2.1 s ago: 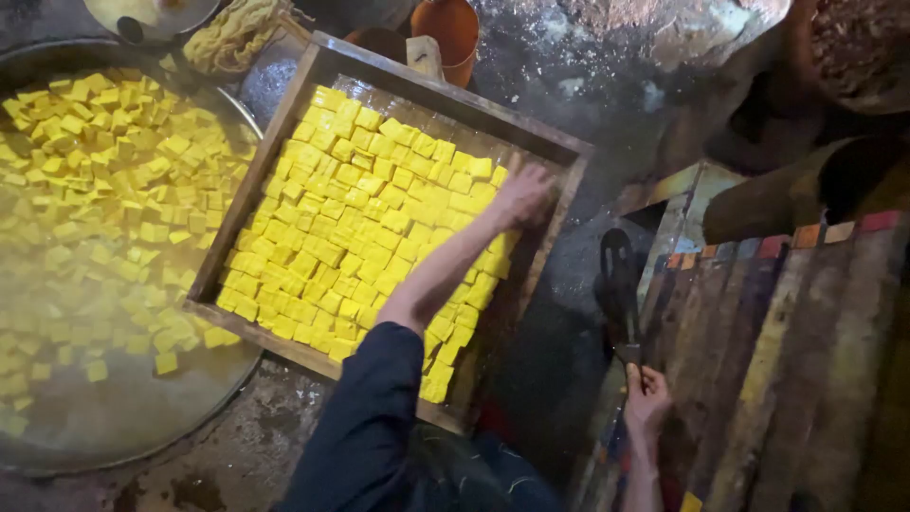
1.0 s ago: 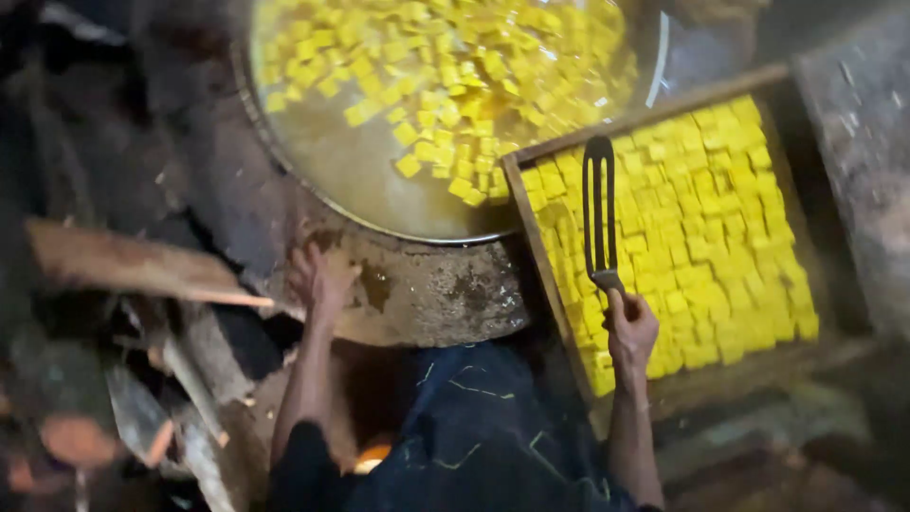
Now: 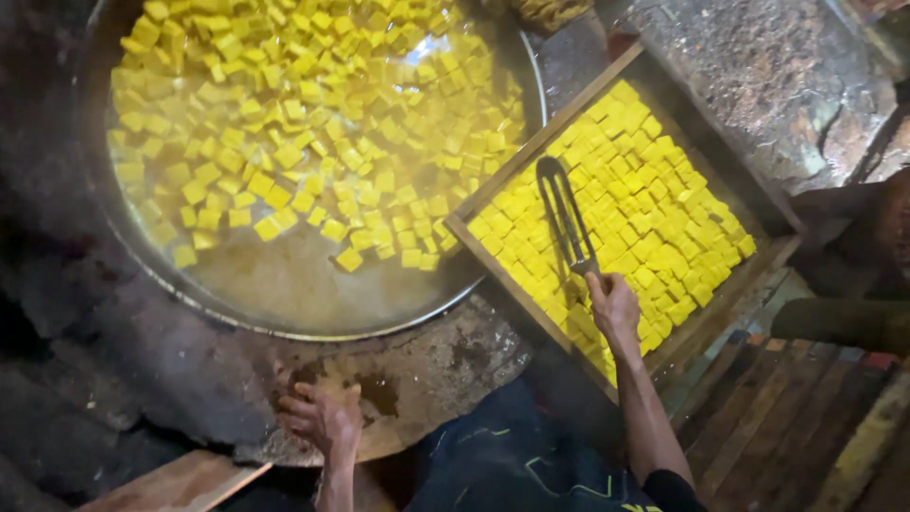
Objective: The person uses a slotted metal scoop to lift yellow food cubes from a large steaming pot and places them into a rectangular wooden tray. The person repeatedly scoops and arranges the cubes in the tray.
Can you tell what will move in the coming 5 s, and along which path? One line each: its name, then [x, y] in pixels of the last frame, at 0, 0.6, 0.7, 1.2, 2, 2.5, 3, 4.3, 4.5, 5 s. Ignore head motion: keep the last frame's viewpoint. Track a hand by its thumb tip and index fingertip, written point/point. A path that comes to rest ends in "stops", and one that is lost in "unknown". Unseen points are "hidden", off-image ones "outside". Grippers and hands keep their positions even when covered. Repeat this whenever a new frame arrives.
slotted metal scoop: [567, 222] [603, 170] [594, 164] [401, 338] [440, 312] [440, 312] [440, 312] [440, 312] [440, 312] [418, 320]
wooden tray with woven bottom: hidden hidden hidden hidden outside outside outside [651, 213] [642, 195] [642, 195]
left hand: [355, 389]/[294, 386] [358, 392]/[291, 391] [359, 390]/[289, 390] [349, 390]/[297, 380] [766, 333]/[753, 306] [885, 382]/[872, 331] [849, 299]/[822, 252] [559, 281]/[509, 272] [509, 286]/[467, 274] [355, 394]/[297, 393]
right hand: [588, 274]/[601, 280] [613, 217]/[621, 229] [600, 225]/[605, 232] [467, 375]/[473, 352] outside/[909, 419] outside [866, 462]/[900, 499] [715, 342]/[749, 343] [627, 326]/[648, 311] [460, 355]/[475, 330]

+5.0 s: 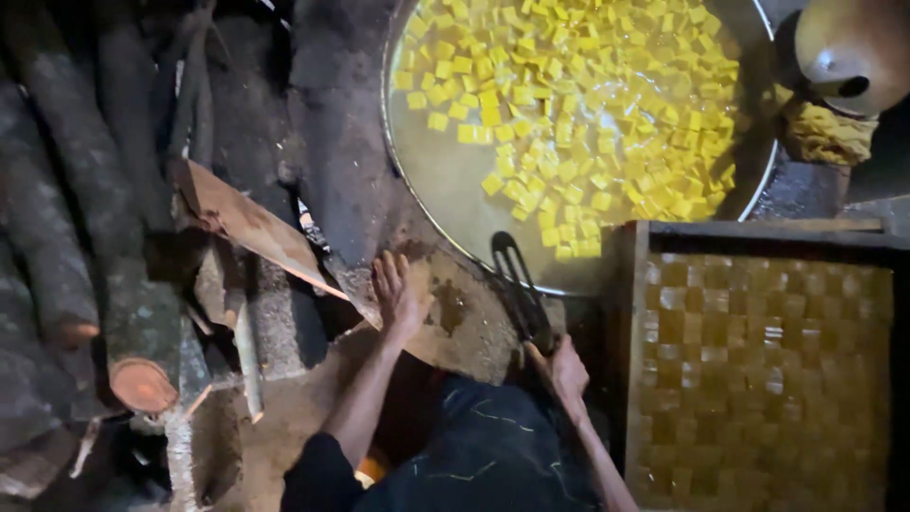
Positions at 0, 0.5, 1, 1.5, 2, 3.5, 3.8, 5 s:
slotted metal scoop: [520, 292] [494, 210] [499, 124] [486, 170] [491, 83] [675, 337] [665, 356] [476, 200]
scoopful of yellow cubes: hidden hidden [496, 111] [479, 163] [484, 72] [650, 292] [645, 297] [636, 271]
left hand: [432, 296]/[400, 255] [431, 286]/[404, 241] [428, 287]/[403, 241] [427, 287]/[403, 242] [425, 293]/[400, 248] [654, 280]/[666, 265] [665, 275]/[684, 267] [430, 295]/[405, 242]
right hand: [529, 347]/[554, 340] [503, 247]/[510, 264] [508, 171]/[516, 182] [505, 191]/[512, 210] [514, 152]/[511, 161] [668, 404]/[683, 402] [658, 427]/[671, 426] [489, 228]/[500, 238]

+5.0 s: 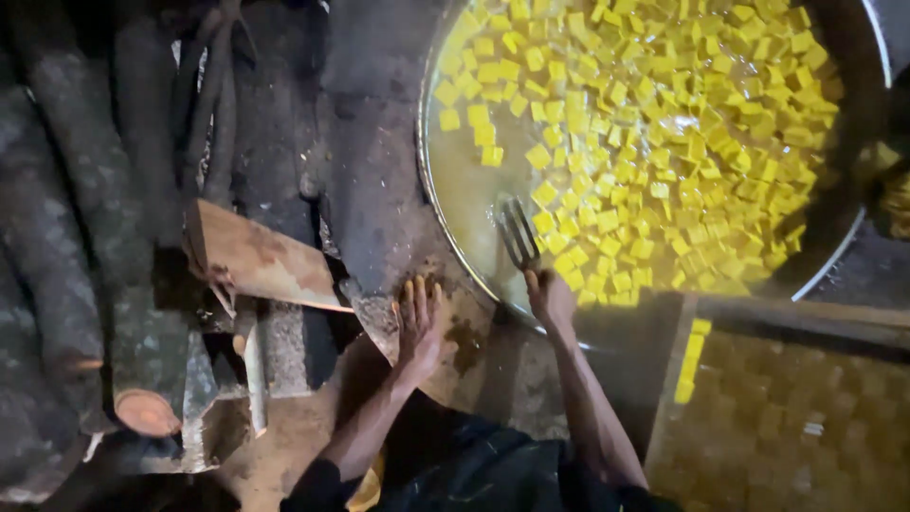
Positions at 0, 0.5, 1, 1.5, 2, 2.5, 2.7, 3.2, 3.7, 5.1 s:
slotted metal scoop: [516, 235] [514, 204] [542, 169] [687, 237] [693, 492] [659, 487] [666, 490] [564, 261] [542, 147] [589, 151]
scoopful of yellow cubes: hidden [512, 191] [542, 152] [673, 195] [688, 443] [646, 433] [645, 430] [663, 411] stops
scoopful of yellow cubes: hidden hidden hidden hidden hidden hidden hidden hidden [540, 101] [598, 156]
left hand: [455, 344]/[435, 286] [455, 341]/[434, 283] [457, 341]/[437, 282] [456, 345]/[440, 286] [627, 433]/[625, 385] [635, 424]/[630, 379] [636, 430]/[632, 386] [481, 325]/[455, 278] [475, 320]/[448, 271] [471, 329]/[448, 281]
right hand: [528, 271]/[538, 281] [533, 261]/[530, 269] [545, 227]/[540, 234] [675, 364]/[665, 354] outside outside outside [591, 336]/[585, 337] [552, 198]/[552, 212] [594, 222]/[584, 229]

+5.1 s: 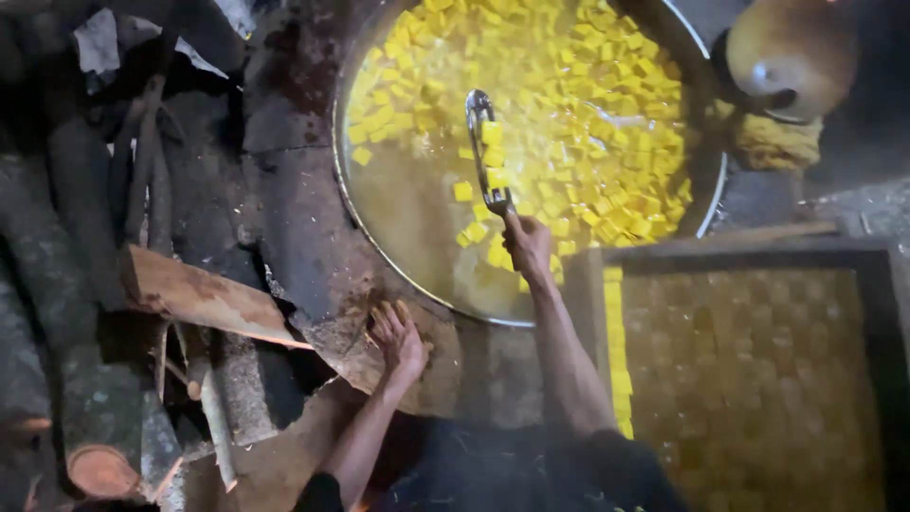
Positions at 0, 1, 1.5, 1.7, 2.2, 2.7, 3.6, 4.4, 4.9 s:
slotted metal scoop: [489, 156] [469, 174] [600, 194] [696, 360] [677, 508] [695, 509] [726, 399] [455, 163] [452, 184]
scoopful of yellow cubes: [493, 155] [467, 158] [606, 184] [702, 354] [679, 502] [650, 481] [644, 466] stops
scoopful of yellow cubes: hidden hidden hidden hidden hidden hidden hidden [452, 144] [447, 169]
left hand: [432, 345]/[400, 302] [433, 358]/[399, 318] [424, 346]/[396, 308] [435, 347]/[403, 305] [590, 387]/[583, 355] [633, 436]/[651, 422] [591, 436]/[608, 420] [426, 326]/[402, 285] [412, 321]/[400, 285]
right hand: [510, 214]/[506, 224] [476, 218]/[474, 227] [616, 291]/[613, 288] [706, 457]/[708, 451] outside outside [676, 495]/[676, 484] [463, 199]/[467, 212] [473, 226]/[476, 235]

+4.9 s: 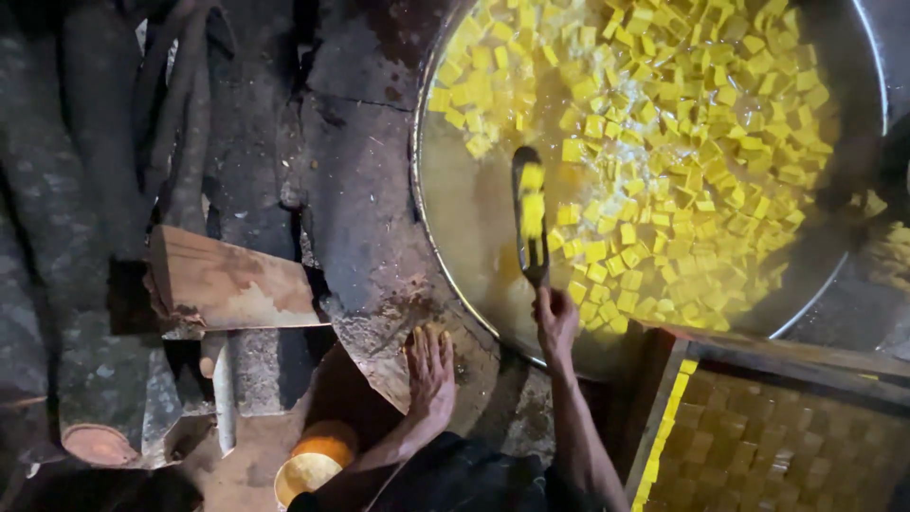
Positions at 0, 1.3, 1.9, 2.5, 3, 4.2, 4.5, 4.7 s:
slotted metal scoop: [532, 220] [757, 502] [727, 487] outside outside outside outside outside
scoopful of yellow cubes: [532, 201] [784, 490] [728, 440] [720, 467] [708, 434] [700, 412] [722, 401] [709, 410]
left hand: [445, 372]/[443, 331] [490, 382]/[486, 335] [659, 426]/[677, 400] [709, 414]/[758, 393] [716, 410]/[761, 410] [701, 386]/[717, 383] [694, 429]/[737, 434] [695, 407]/[737, 398]
right hand: [541, 281]/[540, 288] outside outside outside outside outside outside outside

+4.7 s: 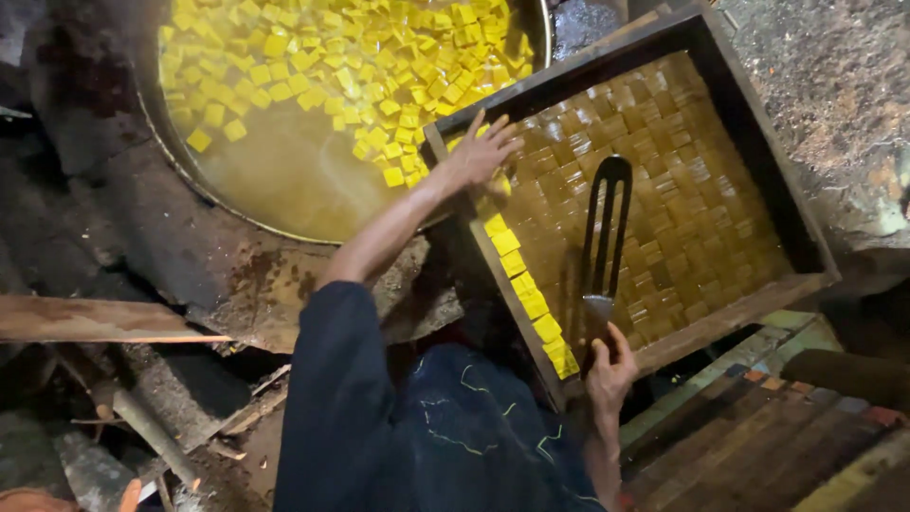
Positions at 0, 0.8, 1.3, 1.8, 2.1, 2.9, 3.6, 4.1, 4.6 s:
slotted metal scoop: [606, 239] [315, 180] [258, 110] [299, 154] [268, 128] [428, 119] [574, 263] [564, 306] [527, 197]
scoopful of yellow cubes: hidden hidden [264, 83] [308, 144] [274, 127] [428, 101] [522, 243] [527, 241] [531, 239]
left hand: [493, 178]/[512, 146] [293, 299]/[232, 271] [289, 293]/[233, 266] [287, 288]/[231, 260] [288, 290]/[231, 260] [284, 268]/[252, 246] [476, 188]/[489, 175] [501, 203]/[518, 195] [330, 214]/[304, 194]
right hand: [597, 339]/[603, 322] [357, 215]/[373, 223] [277, 142]/[285, 162] [329, 187]/[341, 193] [295, 138]/[315, 143] [484, 208]/[487, 200] [572, 342]/[587, 333] [575, 387]/[588, 379] [523, 305]/[529, 291]

